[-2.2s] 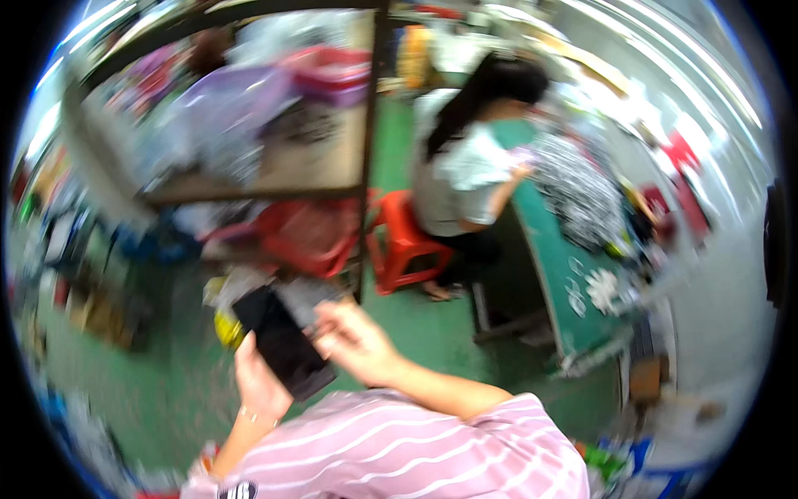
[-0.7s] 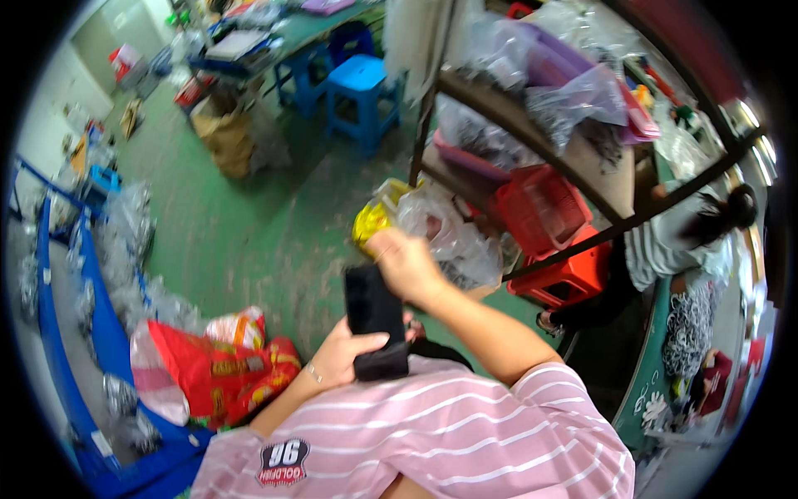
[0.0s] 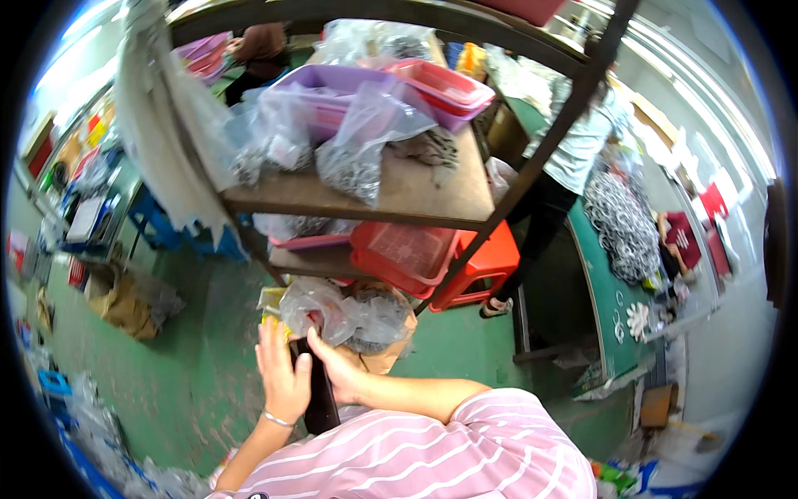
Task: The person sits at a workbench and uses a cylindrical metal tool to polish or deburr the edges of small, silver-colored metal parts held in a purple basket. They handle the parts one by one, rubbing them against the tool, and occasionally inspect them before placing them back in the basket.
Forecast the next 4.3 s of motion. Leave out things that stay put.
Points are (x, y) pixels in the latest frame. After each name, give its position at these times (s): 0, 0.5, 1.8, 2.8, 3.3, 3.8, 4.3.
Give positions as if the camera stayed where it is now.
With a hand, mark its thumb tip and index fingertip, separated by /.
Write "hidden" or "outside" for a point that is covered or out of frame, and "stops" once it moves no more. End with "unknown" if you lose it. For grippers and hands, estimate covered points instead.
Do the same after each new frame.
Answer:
black smartphone: (317, 384) (379, 371) (428, 360) (444, 366) stops
left hand: (306, 356)/(280, 325) (392, 392)/(395, 338) outside (369, 491)/(452, 498) (424, 258)/(424, 265) outside/(542, 478) outside
right hand: (315, 327)/(283, 346) (400, 327)/(367, 322) (479, 326)/(438, 316) (498, 332)/(458, 319) stops

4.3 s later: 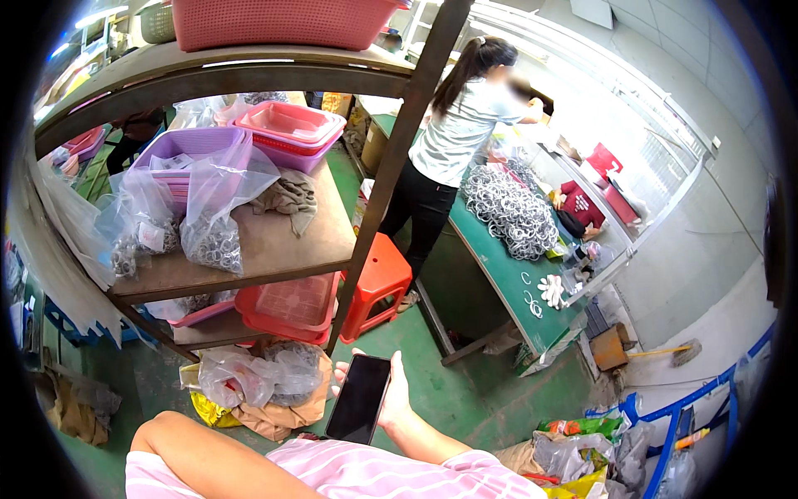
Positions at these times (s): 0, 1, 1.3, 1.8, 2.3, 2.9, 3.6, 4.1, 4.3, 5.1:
black smartphone: (359, 399) (312, 390) (256, 402) (141, 487) hidden hidden hidden hidden hidden (34, 343)
left hand: outside (204, 366)/(213, 374) (145, 444)/(152, 447) outside unknown
right hand: (400, 352)/(353, 350) (330, 327)/(284, 342) (259, 328)/(214, 351) (101, 424)/(97, 448) (81, 428)/(88, 444) (42, 369)/(42, 363) unknown

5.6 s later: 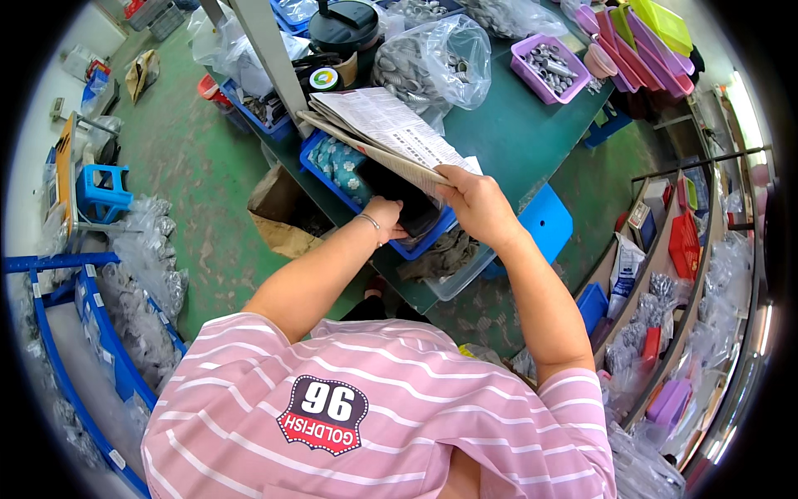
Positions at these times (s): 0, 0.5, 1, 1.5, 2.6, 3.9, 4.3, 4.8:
stack of newspapers: (384, 138) (388, 165) (387, 172) (403, 161) stops
left hand: (402, 199)/(400, 203) (334, 186)/(361, 203) (360, 208)/(350, 233) (453, 259)/(442, 270) (589, 286)/(584, 290) (661, 210)/(651, 198) (735, 270)/(731, 277) (733, 256)/(728, 264)
right hand: (442, 189)/(439, 170) (409, 241)/(404, 222) (480, 275)/(482, 255) unknown

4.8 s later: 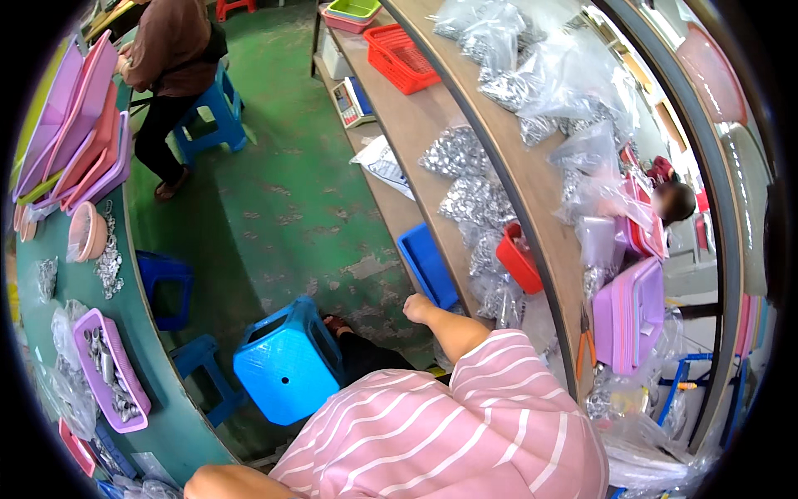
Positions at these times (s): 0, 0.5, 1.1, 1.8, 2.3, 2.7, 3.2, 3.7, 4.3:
purple basket of metal parts: (111, 371) (111, 371) (111, 371) (120, 385) (171, 440) stops
cylindrical metal tool: (106, 366) (106, 366) (106, 366) (106, 366) (106, 366) (106, 366) (172, 417) (183, 421) (161, 385)
left hand: outside outside (341, 489)/(342, 490) (340, 478)/(349, 474) (309, 473)/(314, 469) (320, 442)/(313, 440) (320, 417)/(328, 417) (274, 442)/(279, 437) (245, 473)/(253, 473)
right hand: (402, 311)/(404, 312) (311, 307)/(312, 308) (193, 354)/(189, 348) (147, 377)/(150, 372) (216, 433)/(220, 425) (271, 394)/(267, 388) (174, 433)/(168, 431) (181, 420)/(166, 422) (155, 416)/(143, 414)

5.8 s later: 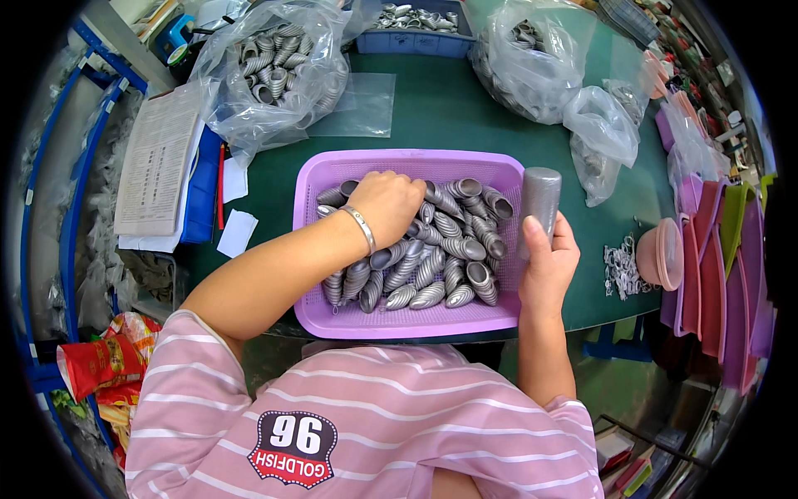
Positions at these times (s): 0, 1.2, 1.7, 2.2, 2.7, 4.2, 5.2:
cylindrical metal tool: (539, 210) (490, 220) (464, 221) (468, 209) (451, 225) (455, 218) (454, 218)
ribbed silver metal part: hidden (414, 218) (406, 212) (393, 208) (396, 194) (412, 236) (410, 266)
left hand: (409, 211)/(407, 197) (392, 213)/(392, 208) (380, 201)/(379, 199) (372, 210)/(368, 204) (373, 198)/(380, 193) (405, 256)/(397, 242) (430, 264)/(388, 259)
right hand: (523, 220)/(527, 205) (462, 244)/(497, 194) (456, 240)/(483, 188) (457, 228)/(489, 179) (447, 250)/(461, 203) (425, 257)/(430, 229) (422, 277)/(440, 267)

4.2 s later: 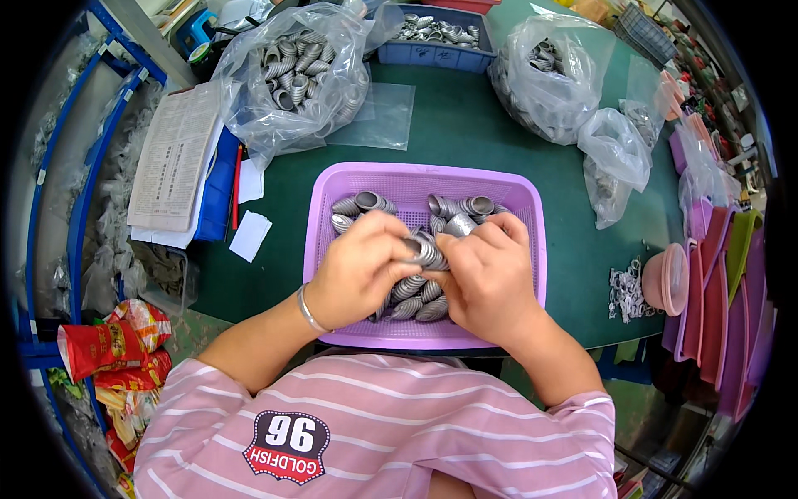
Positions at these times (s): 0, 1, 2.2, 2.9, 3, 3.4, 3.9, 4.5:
ribbed silver metal part: (421, 251) (418, 280) (397, 251) (413, 246) (412, 250) (411, 250) (418, 258) (424, 261)
left hand: (413, 270)/(407, 256) (438, 279)/(397, 272) (413, 266)/(405, 237) (425, 257)/(416, 230) (427, 258)/(417, 229) (428, 268)/(417, 233) (433, 276)/(426, 239) (435, 281)/(443, 237)
right hand: (433, 272)/(440, 245) (429, 291)/(447, 282) (580, 162)/(595, 145) (633, 192)/(639, 184) (608, 202)/(615, 189) (453, 264)/(456, 242) (435, 267)/(424, 242) (442, 258)/(439, 234)

